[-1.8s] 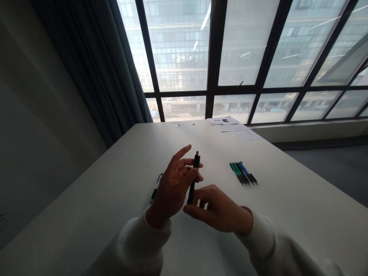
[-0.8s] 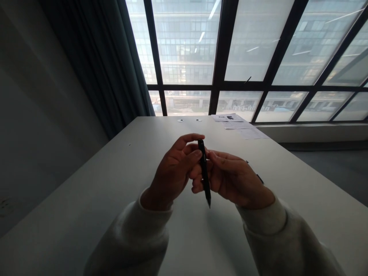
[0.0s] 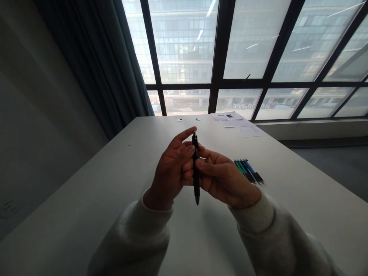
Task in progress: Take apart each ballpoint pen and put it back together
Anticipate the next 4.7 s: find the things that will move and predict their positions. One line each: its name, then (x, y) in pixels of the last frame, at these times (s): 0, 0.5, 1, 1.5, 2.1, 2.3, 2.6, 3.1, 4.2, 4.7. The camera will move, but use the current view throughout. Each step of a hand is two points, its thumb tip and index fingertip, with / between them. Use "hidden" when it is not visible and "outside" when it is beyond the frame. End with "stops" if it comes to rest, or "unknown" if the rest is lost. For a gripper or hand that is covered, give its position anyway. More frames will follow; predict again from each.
black ballpoint pen: (196, 169) (195, 171) (194, 171) (191, 160) (222, 179) (235, 175) (236, 172) stops
left hand: (193, 146)/(195, 129) (193, 147)/(195, 134) (191, 148)/(192, 132) (184, 143)/(181, 128) (217, 167)/(213, 162) (218, 172)/(216, 174) (219, 173)/(218, 177) (218, 173)/(218, 180) stops
right hand: (196, 163)/(188, 152) (196, 163)/(188, 153) (196, 163)/(186, 151) (192, 166)/(187, 169) (228, 190)/(231, 193) (240, 185)/(241, 188) (240, 181)/(243, 184) (241, 180)/(246, 184) stops

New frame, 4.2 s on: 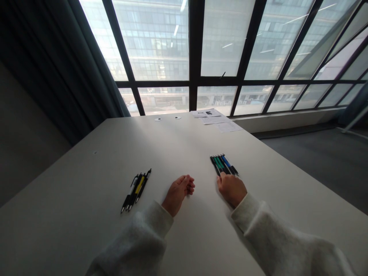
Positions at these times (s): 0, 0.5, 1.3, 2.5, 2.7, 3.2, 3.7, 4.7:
black ballpoint pen with white label: (143, 186) (143, 186) (143, 186) (143, 186) (143, 186) (143, 186) (143, 186) (153, 192)
left hand: (191, 174)/(193, 182) (191, 175)/(192, 182) (192, 175)/(193, 182) (192, 176)/(193, 182) (192, 176)/(193, 182) (192, 175)/(193, 182) (156, 207)/(155, 206) (136, 204)/(138, 203)
right hand: (219, 177)/(222, 181) (220, 177)/(222, 182) (220, 178)/(222, 183) (221, 177)/(223, 177) (222, 177)/(223, 177) (220, 177)/(223, 177) (212, 185)/(216, 190) (206, 193)/(213, 199)

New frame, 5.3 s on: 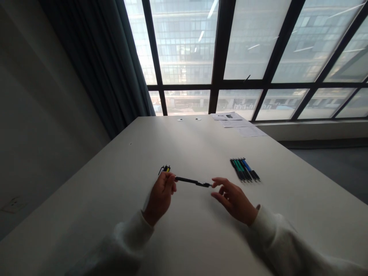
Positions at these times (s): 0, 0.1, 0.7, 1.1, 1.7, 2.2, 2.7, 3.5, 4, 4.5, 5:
black ballpoint pen with white label: (191, 182) (197, 172) (206, 153) (209, 153) (209, 156) (209, 156) (208, 158) (211, 162) (207, 162) (206, 171) (187, 169)
left hand: (175, 174)/(175, 180) (176, 165)/(177, 170) (177, 150)/(171, 146) (176, 152)/(172, 149) (173, 151)/(177, 152) (174, 151)/(179, 155) (174, 152)/(178, 160) (175, 152)/(180, 169) (173, 152)/(181, 166) (192, 168)/(184, 150) (195, 166)/(199, 162)
right hand: (215, 192)/(214, 181) (220, 180)/(219, 174) (244, 156)/(245, 150) (247, 155)/(249, 146) (252, 153)/(250, 150) (252, 152)/(247, 159) (248, 152)/(246, 167) (247, 152)/(254, 174) (246, 153)/(252, 177) (231, 152)/(234, 178) (215, 168)/(221, 193)

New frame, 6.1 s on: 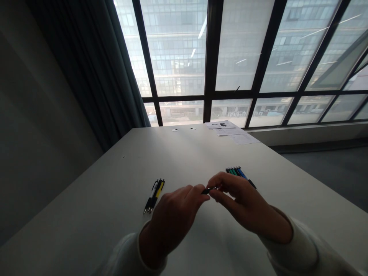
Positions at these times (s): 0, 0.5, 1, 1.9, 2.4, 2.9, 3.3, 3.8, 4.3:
black ballpoint pen with white label: (202, 192) (203, 193) (204, 193) (194, 198) (193, 197) (197, 201) (199, 196) (198, 199) (197, 201)
silver pen tip cone: (213, 188) (210, 192) (213, 192) hidden hidden (219, 204) stops
left hand: (207, 198)/(205, 196) (204, 198)/(204, 200) (203, 198)/(203, 201) (203, 195)/(194, 207) (204, 194)/(192, 206) (208, 198)/(200, 206) (207, 197)/(206, 200) (204, 196)/(206, 198) (202, 197)/(202, 203)
right hand: (211, 193)/(211, 193) (214, 195)/(210, 196) (209, 203)/(205, 192) (219, 196)/(217, 197) (221, 203)/(218, 208) (215, 198)/(210, 191) (212, 200)/(210, 196) (219, 190)/(220, 190) (227, 209)/(231, 211)

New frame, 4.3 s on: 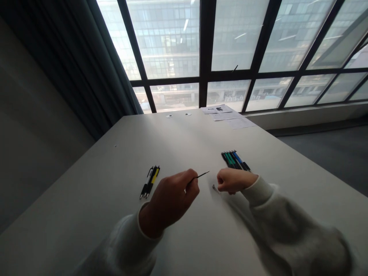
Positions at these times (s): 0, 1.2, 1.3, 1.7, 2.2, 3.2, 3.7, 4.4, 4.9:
black ballpoint pen with white label: (189, 184) (189, 186) (189, 186) (189, 185) (189, 185) (190, 183) (183, 181) (172, 191) (174, 193)
thin ink refill: (202, 175) (203, 176) (203, 176) (202, 176) (202, 175) (202, 174) (223, 151) hidden hidden
left hand: (195, 180)/(195, 186) (196, 182)/(195, 188) (195, 182)/(195, 188) (195, 181)/(195, 187) (196, 181)/(195, 187) (197, 180)/(197, 187) (192, 174)/(193, 185) (178, 173)/(179, 166) (185, 177)/(182, 178)
right hand: (222, 190)/(226, 192) (220, 191)/(227, 197) (221, 191)/(227, 197) (221, 191)/(227, 196) (222, 191)/(227, 196) (208, 179)/(209, 179) (228, 142)/(231, 145) (198, 190)/(200, 191) (199, 193)/(201, 195)

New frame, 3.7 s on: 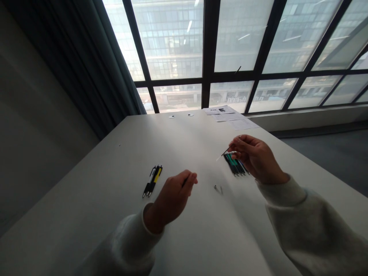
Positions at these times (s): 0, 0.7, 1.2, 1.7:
black ballpoint pen with white label: (185, 181) (174, 190) (176, 192) (187, 200)
thin ink refill: (225, 152) hidden hidden (205, 195)
left hand: (194, 174)/(195, 185) (180, 173)/(181, 166) (186, 177)/(183, 178) (192, 185)/(182, 198)
right hand: (229, 143)/(232, 146) (200, 191)/(201, 191) (200, 193)/(202, 195) (206, 207)/(210, 213)

